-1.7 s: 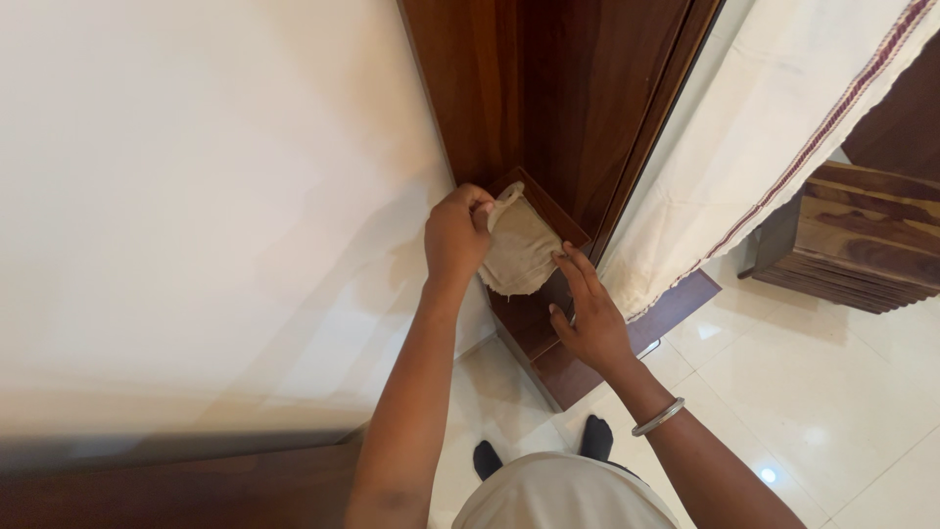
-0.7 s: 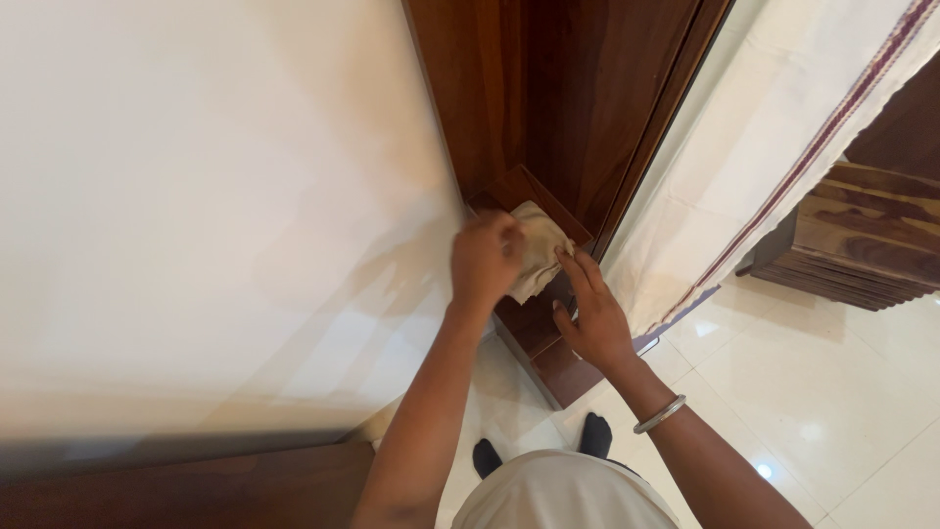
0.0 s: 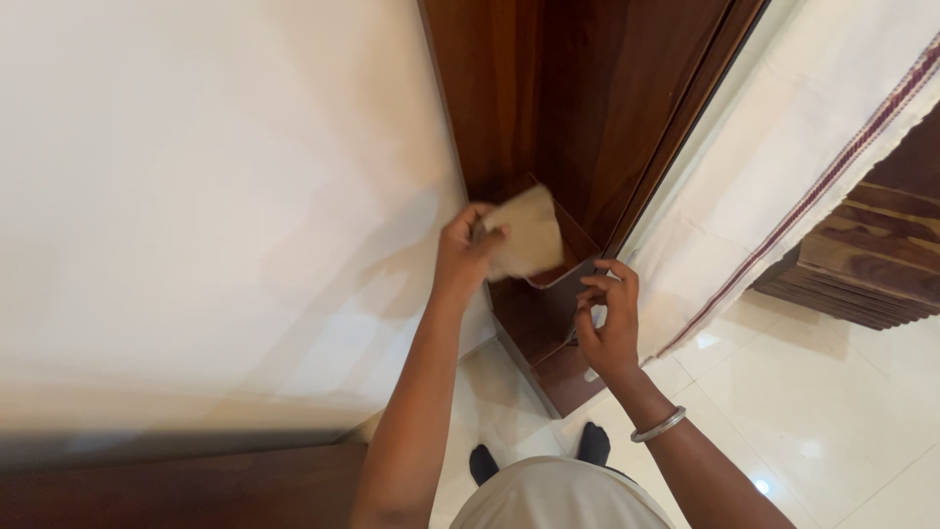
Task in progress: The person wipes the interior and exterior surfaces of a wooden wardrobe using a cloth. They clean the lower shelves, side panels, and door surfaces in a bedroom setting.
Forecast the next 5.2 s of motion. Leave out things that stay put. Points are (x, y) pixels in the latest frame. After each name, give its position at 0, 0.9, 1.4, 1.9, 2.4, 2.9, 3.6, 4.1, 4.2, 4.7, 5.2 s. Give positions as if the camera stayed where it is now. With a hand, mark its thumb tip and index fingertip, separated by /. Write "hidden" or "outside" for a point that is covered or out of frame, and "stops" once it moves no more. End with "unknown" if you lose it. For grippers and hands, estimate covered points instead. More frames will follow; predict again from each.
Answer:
beige cleaning cloth: (524, 234) (529, 237) (520, 226) (527, 274) (474, 308) (492, 285) (523, 288) (528, 311) (501, 296) (475, 275) (500, 302)
left hand: (503, 223)/(498, 215) (582, 261)/(556, 213) (579, 262)/(555, 205) (531, 299)/(569, 269) (454, 312)/(463, 291) (454, 283)/(493, 262) (504, 280)/(526, 269) (474, 281)/(515, 252) (461, 273)/(503, 242) (444, 256)/(483, 227) (456, 302)/(490, 274)
right hand: (590, 303)/(587, 278) (593, 296)/(595, 278) (589, 301)/(587, 287) (588, 294)/(582, 289) (559, 283)/(546, 280) (528, 253)/(520, 239) (530, 236)/(519, 232) (536, 227)/(516, 241) (535, 229)/(515, 244) (520, 237)/(512, 249) (514, 238)/(512, 238)

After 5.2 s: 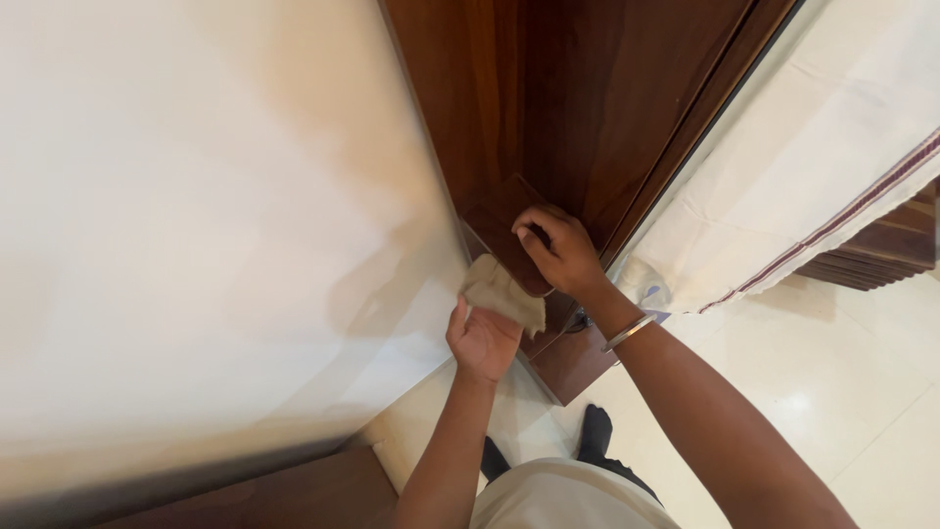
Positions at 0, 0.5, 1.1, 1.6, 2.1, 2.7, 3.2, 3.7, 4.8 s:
beige cleaning cloth: (504, 295) (443, 274) (539, 241) (545, 252) (535, 237) (525, 264) (542, 326) (483, 374) (478, 299)
left hand: (459, 295)/(494, 266) (434, 286)/(438, 258) (486, 233)/(500, 211) (483, 250)/(493, 229) (473, 277)/(480, 259) (472, 310)/(482, 295) (526, 334)/(527, 313) (459, 381)/(465, 361) (512, 298)/(477, 263)
right hand: (522, 231)/(519, 230) (527, 225)/(518, 216) (502, 279)/(500, 236) (500, 307)/(512, 229) (508, 293)/(499, 221) (537, 279)/(521, 262) (558, 314)/(543, 304) (597, 360)/(584, 362) (517, 337)/(515, 319)

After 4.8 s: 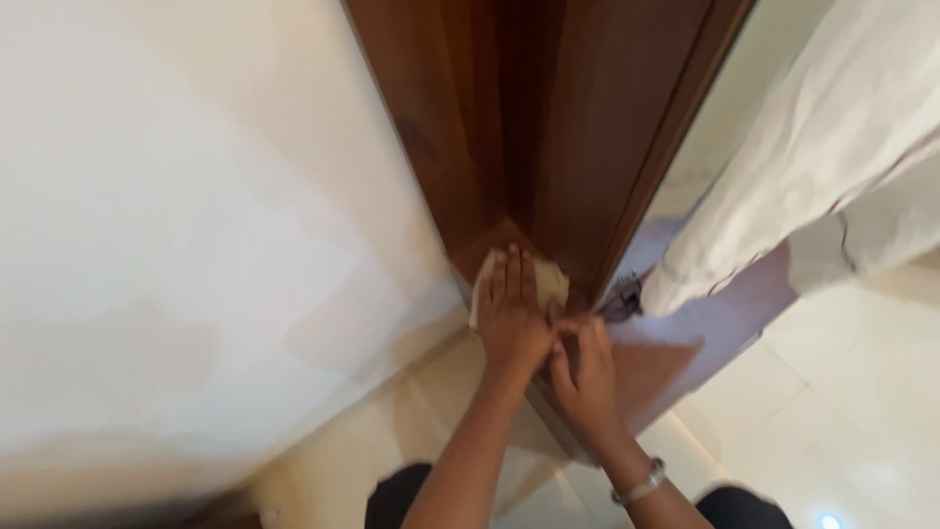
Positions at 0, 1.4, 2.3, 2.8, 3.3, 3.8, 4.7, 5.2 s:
beige cleaning cloth: (519, 289) (516, 247) (520, 245) (521, 245) (518, 251) (504, 250) (494, 246) (524, 283)
left hand: (556, 295)/(523, 251) (528, 262)/(523, 219) (535, 270)/(534, 220) (537, 270)/(534, 220) (536, 272)/(538, 226) (526, 258)/(503, 222) (492, 265)/(486, 228) (502, 236)/(520, 209)
right hand: (557, 336)/(558, 316) (530, 267)/(538, 239) (532, 263)/(544, 237) (533, 263)/(545, 240) (533, 264)/(542, 239) (525, 258)/(536, 235) (543, 256)/(547, 227) (546, 263)/(552, 236)

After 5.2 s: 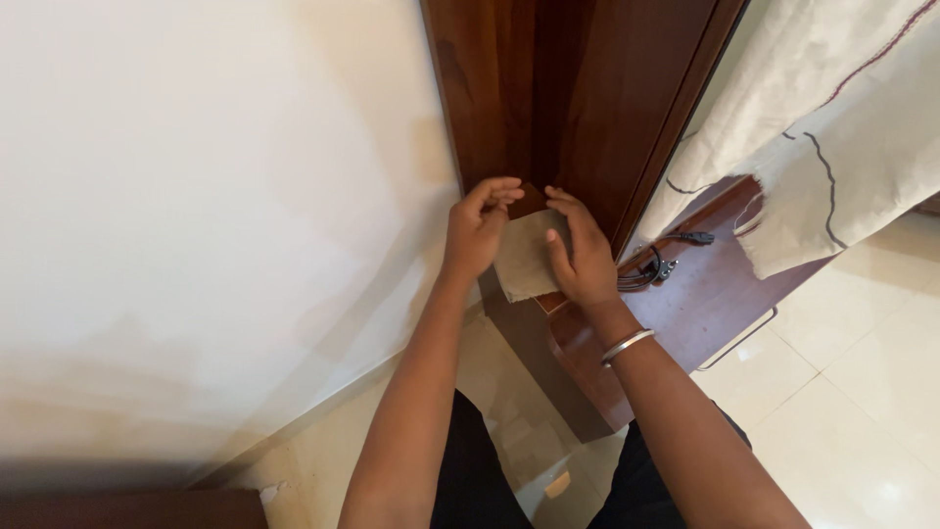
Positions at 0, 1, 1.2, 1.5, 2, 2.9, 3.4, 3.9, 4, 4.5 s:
beige cleaning cloth: (529, 256) (535, 240) (535, 246) (519, 247) (508, 232) (512, 248) (500, 229) (458, 255) (455, 251) (525, 224)
left hand: (500, 211)/(516, 183) (484, 171)/(509, 168) (497, 179)/(509, 171) (543, 236)/(532, 211) (553, 245)/(521, 206) (561, 269)/(536, 217) (534, 243)/(519, 206) (456, 252)/(463, 231) (443, 248)/(459, 225) (560, 245)/(531, 194)
right hand: (550, 232)/(552, 204) (513, 248)/(538, 205) (514, 255)/(540, 212) (529, 248)/(566, 189) (578, 288)/(569, 252) (544, 264)/(556, 214) (540, 264)/(551, 218) (541, 265)/(547, 222) (544, 265)/(550, 214) (550, 263)/(561, 204)

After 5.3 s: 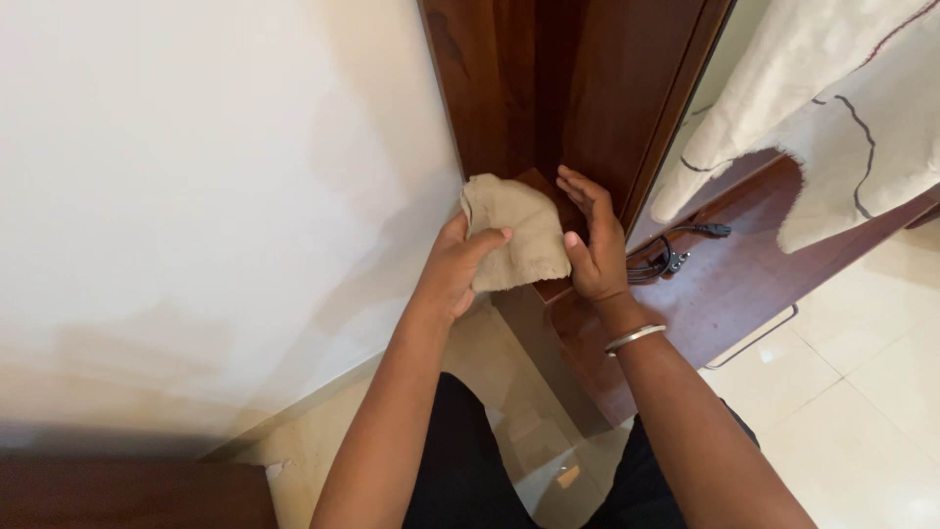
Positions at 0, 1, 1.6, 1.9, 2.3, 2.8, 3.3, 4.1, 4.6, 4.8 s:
beige cleaning cloth: (515, 235) (519, 191) (531, 225) (511, 217) (541, 212) (516, 190) (528, 213) (520, 189) (539, 237) (533, 225)
left hand: (511, 229)/(508, 205) (564, 209)/(533, 160) (533, 237)/(543, 220) (507, 201)/(504, 174) (527, 214)/(527, 177) (531, 213)/(543, 188) (525, 207)/(518, 180) (554, 208)/(534, 165) (563, 261)/(562, 232) (559, 259)/(556, 219)
right hand: (564, 229)/(571, 175) (558, 224)/(578, 168) (560, 217)/(582, 165) (560, 218)/(584, 166) (556, 216)/(578, 165) (555, 216)/(577, 167) (557, 217)/(580, 165) (547, 218)/(570, 168) stops

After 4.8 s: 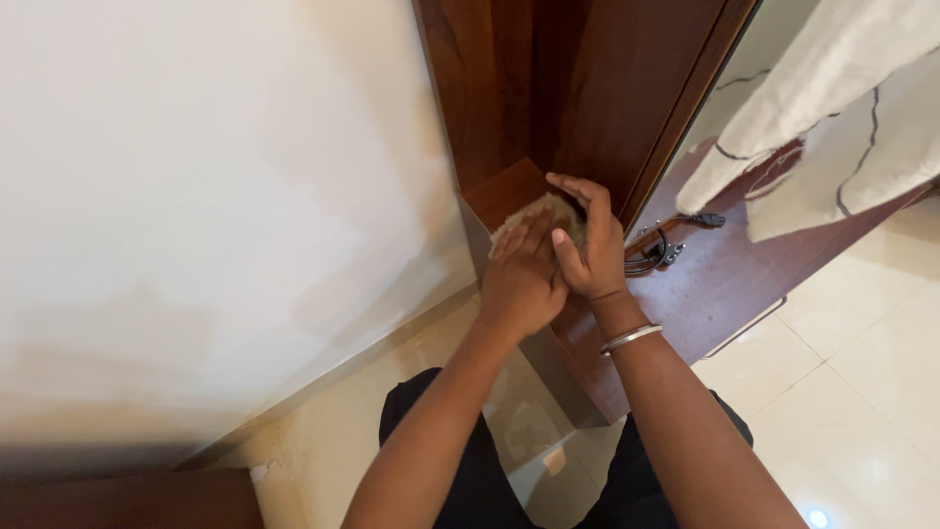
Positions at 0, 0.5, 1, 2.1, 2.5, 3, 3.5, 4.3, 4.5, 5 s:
beige cleaning cloth: (536, 229) (522, 198) (531, 251) (570, 256) (588, 278) (572, 313) (574, 289) (572, 278) (571, 289) (660, 258)
left hand: (562, 265)/(560, 224) (549, 220)/(543, 185) (546, 277)/(554, 255) (551, 234)/(544, 212) (533, 220)/(531, 203) (543, 220)/(539, 198) (551, 223)/(545, 193) (559, 208)/(548, 185) (565, 202)/(540, 181) (538, 185)/(513, 174)
right hand: (555, 228)/(571, 180) (551, 231)/(566, 187) (558, 228)/(562, 199) (597, 251)/(606, 231) (610, 262)/(618, 241) (556, 302)/(561, 271) (547, 299)/(546, 276) (520, 317)/(529, 271) (524, 323)/(536, 272) (608, 273)/(641, 226)

